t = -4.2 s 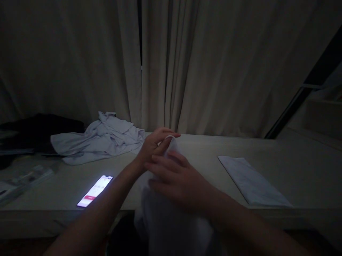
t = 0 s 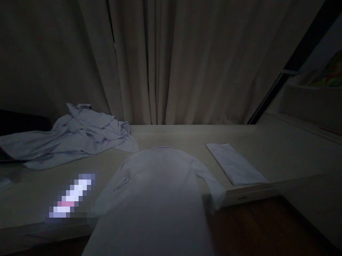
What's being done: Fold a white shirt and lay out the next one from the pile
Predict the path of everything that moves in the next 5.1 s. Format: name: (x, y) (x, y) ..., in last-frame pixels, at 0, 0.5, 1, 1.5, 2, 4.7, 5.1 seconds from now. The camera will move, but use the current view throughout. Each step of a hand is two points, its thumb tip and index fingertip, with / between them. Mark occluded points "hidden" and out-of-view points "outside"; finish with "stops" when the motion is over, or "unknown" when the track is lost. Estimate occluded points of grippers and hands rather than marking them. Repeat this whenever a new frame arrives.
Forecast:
white long-sleeved shirt: (158, 199) (159, 185) (157, 185) (154, 186) (153, 177) (151, 176) (155, 169)

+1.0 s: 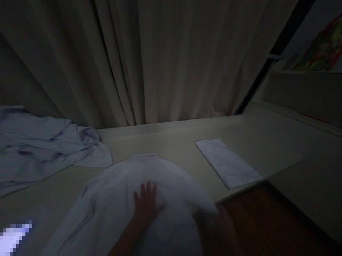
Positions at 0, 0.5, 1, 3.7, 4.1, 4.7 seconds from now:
white long-sleeved shirt: (139, 208) (133, 214) (130, 203) (130, 197) (130, 194) (127, 199)
left hand: (163, 203)/(155, 185) (158, 206)/(149, 188) (159, 197)/(152, 186) (185, 190)/(180, 173) (187, 191)/(180, 172) (190, 191)/(180, 172)
right hand: (211, 215)/(208, 210) (242, 191)/(241, 190) (228, 153)/(232, 152) unknown

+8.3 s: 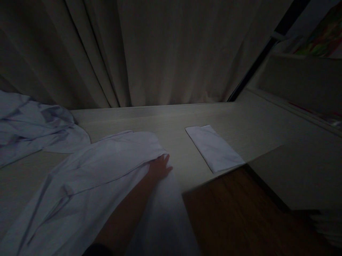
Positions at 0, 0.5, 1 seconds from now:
left hand: (172, 168)/(168, 155) (175, 175)/(168, 155) (162, 168)/(162, 162)

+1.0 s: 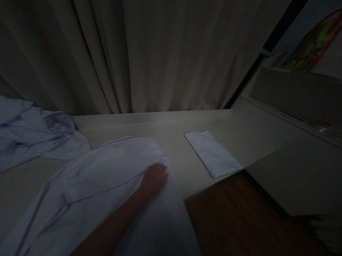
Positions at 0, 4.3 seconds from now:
white long-sleeved shirt: (112, 198) (126, 174)
left hand: (164, 174)/(163, 168) (150, 139)/(150, 140)
right hand: (212, 222)/(210, 218) (170, 155)/(168, 155)

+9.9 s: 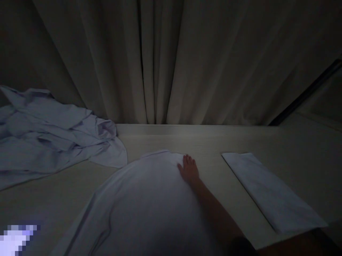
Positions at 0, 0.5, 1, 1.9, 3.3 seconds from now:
white long-sleeved shirt: (147, 208) (147, 211) (153, 213) (153, 201) (156, 191)
right hand: (179, 165)/(185, 156) (183, 175)/(188, 163) (186, 184)/(191, 173) (186, 183)/(191, 172) (165, 161)/(172, 151)

